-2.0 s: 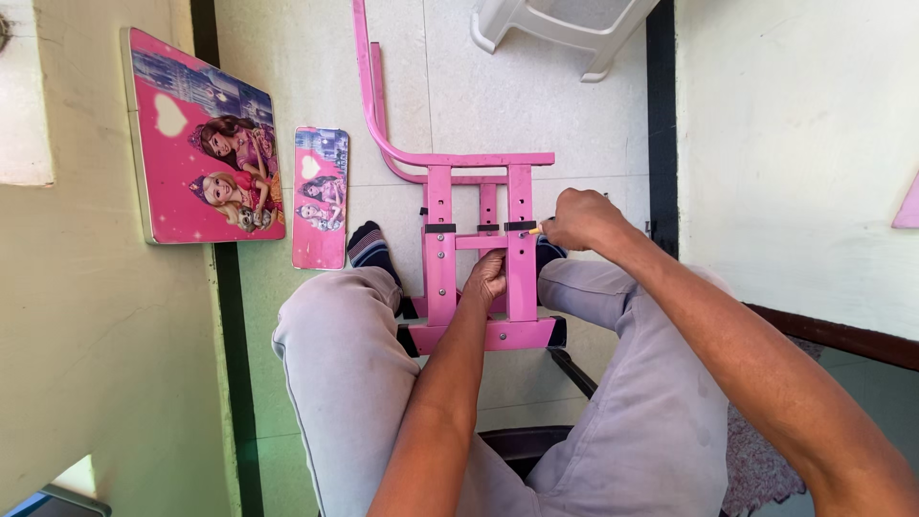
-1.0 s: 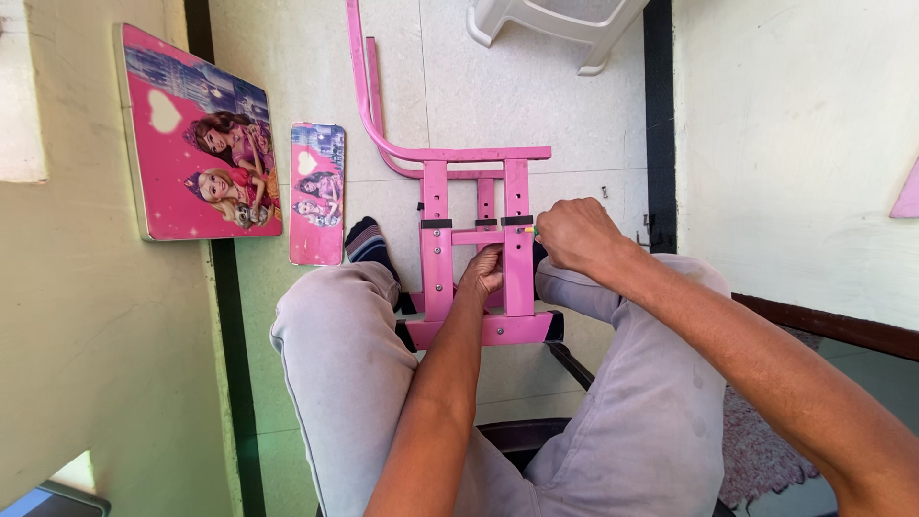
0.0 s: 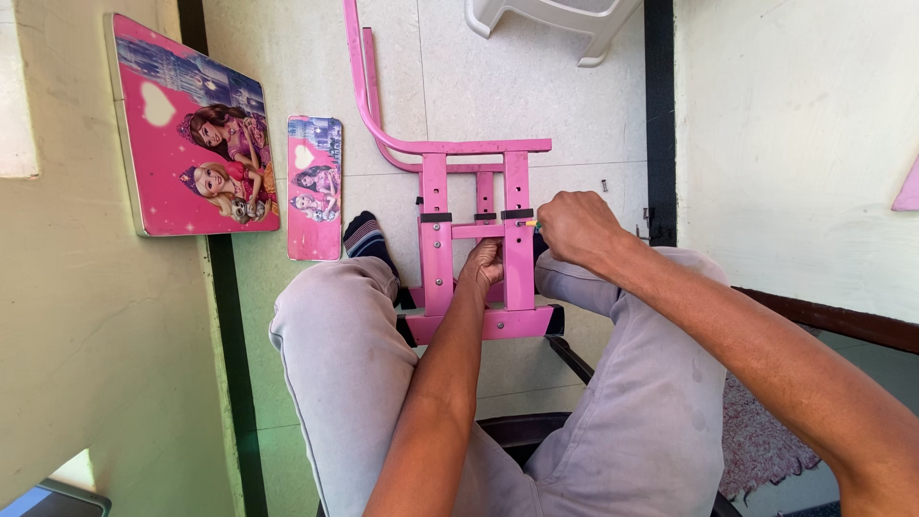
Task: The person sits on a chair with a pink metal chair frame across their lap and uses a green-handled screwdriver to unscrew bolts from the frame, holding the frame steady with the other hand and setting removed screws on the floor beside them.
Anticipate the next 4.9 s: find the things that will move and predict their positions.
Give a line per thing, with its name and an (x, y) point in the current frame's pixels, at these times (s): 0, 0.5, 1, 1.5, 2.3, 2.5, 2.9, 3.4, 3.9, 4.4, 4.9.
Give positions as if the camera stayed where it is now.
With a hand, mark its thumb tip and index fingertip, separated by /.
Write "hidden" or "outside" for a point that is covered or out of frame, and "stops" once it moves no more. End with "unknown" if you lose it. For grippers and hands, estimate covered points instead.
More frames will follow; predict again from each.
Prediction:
right hand: (560, 234)/(566, 238) (553, 225)/(566, 231) (547, 217)/(579, 236) (548, 235)/(569, 237) (541, 224)/(573, 241) (552, 228)/(576, 240) (560, 227)/(559, 230) (548, 230)/(559, 233) (537, 215)/(571, 235) (549, 231)/(551, 231) (553, 229)/(566, 229)

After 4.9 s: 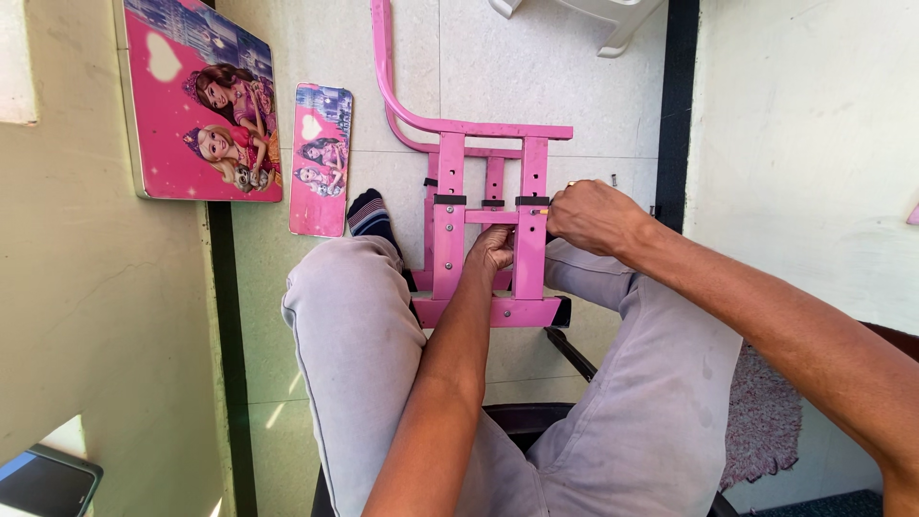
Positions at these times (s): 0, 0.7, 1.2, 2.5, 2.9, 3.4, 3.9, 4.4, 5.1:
green-handled screwdriver: (544, 211) (562, 211) (556, 213) (570, 216) stops
right hand: (570, 220)/(583, 221) (560, 222)/(589, 229) (567, 224)/(581, 228) (574, 229)/(574, 210) (560, 231)/(561, 211) (571, 216)/(579, 198) (573, 225)/(564, 203) stops

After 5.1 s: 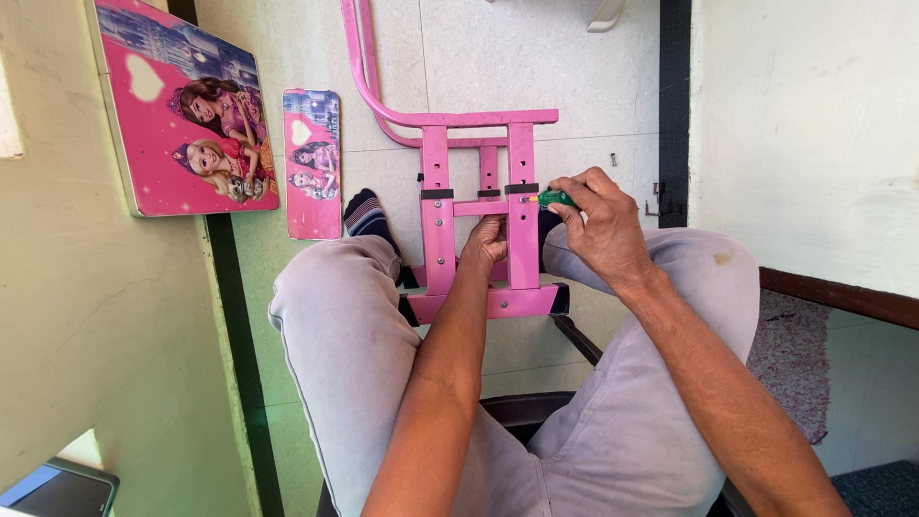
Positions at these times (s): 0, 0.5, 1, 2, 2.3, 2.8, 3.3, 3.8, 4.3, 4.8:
right hand: (547, 210)/(548, 190) (548, 211)/(544, 186) (554, 204)/(560, 185) (545, 207)/(547, 194) (560, 199)/(571, 188) (567, 216)/(560, 195) (552, 210)/(547, 190) (560, 208)/(564, 188) (555, 215)/(547, 198) (551, 215)/(554, 193)

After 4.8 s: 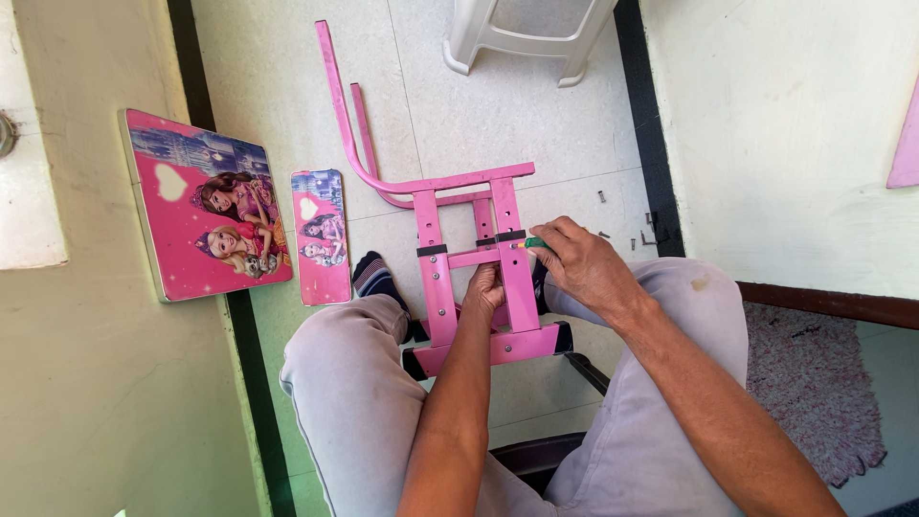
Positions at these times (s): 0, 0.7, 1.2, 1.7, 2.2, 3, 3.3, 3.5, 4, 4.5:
right hand: (534, 258)/(534, 237) (543, 261)/(524, 239) (534, 261)/(523, 234) (537, 252)/(537, 231) (549, 250)/(522, 234) (547, 244)/(553, 236) (559, 255)/(540, 242) (538, 256)/(533, 225) (527, 251)/(529, 231) (530, 256)/(520, 233)

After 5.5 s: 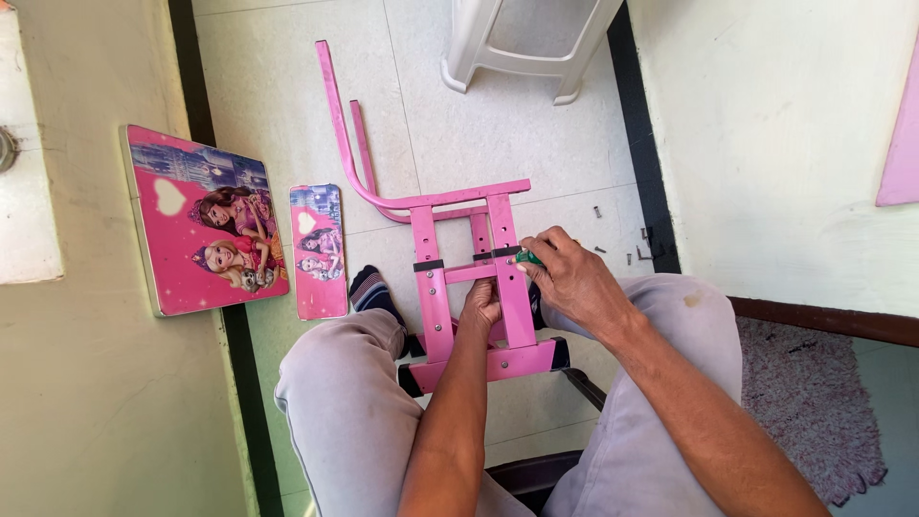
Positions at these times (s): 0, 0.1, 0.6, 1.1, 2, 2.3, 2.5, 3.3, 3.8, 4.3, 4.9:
right hand: (520, 269)/(522, 246) (521, 269)/(527, 246) (537, 265)/(532, 255) (539, 276)/(521, 259) (536, 271)/(518, 253) (522, 275)/(519, 255) (525, 269)/(526, 249) (532, 279)/(514, 258) (537, 270)/(515, 257) (550, 235)/(536, 211) (532, 270)/(538, 272)

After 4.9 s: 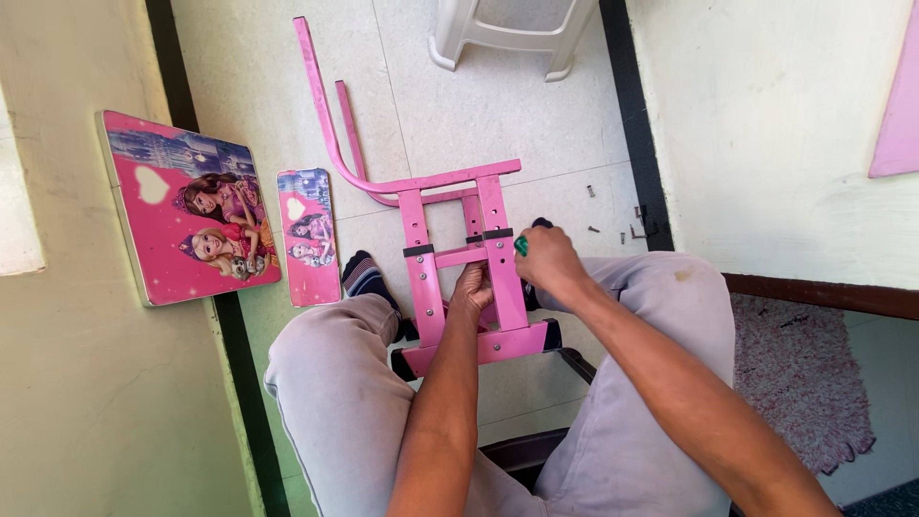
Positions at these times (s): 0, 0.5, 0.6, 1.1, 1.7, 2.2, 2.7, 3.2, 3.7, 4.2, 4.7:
green-handled screwdriver: (521, 247) (509, 244) (508, 243) (509, 244) (510, 248) (508, 249) (506, 249) (502, 248) (508, 242) (538, 235) (562, 247)
metal bolt: (500, 244) hidden hidden hidden (495, 248) (494, 248) (493, 248) (491, 247) (493, 234) (505, 222) (515, 212)
left hand: (490, 249)/(494, 249) (489, 250)/(492, 252) (490, 252)/(492, 252) (489, 250)/(492, 251) (489, 251)/(494, 251) (489, 249)/(495, 251) (491, 251)/(496, 253) (490, 255)/(495, 254) (495, 261)/(496, 258) (479, 260)/(480, 261) (466, 222)/(468, 215)
right hand: (520, 256)/(526, 259) (496, 245)/(509, 247) (496, 246)/(510, 251) (497, 249)/(507, 252) (494, 247)/(503, 248) (492, 253)/(501, 243) (491, 256)/(505, 248) (491, 253)/(503, 243) (494, 243)/(502, 232) (514, 220)/(515, 221) (528, 206)/(520, 210)

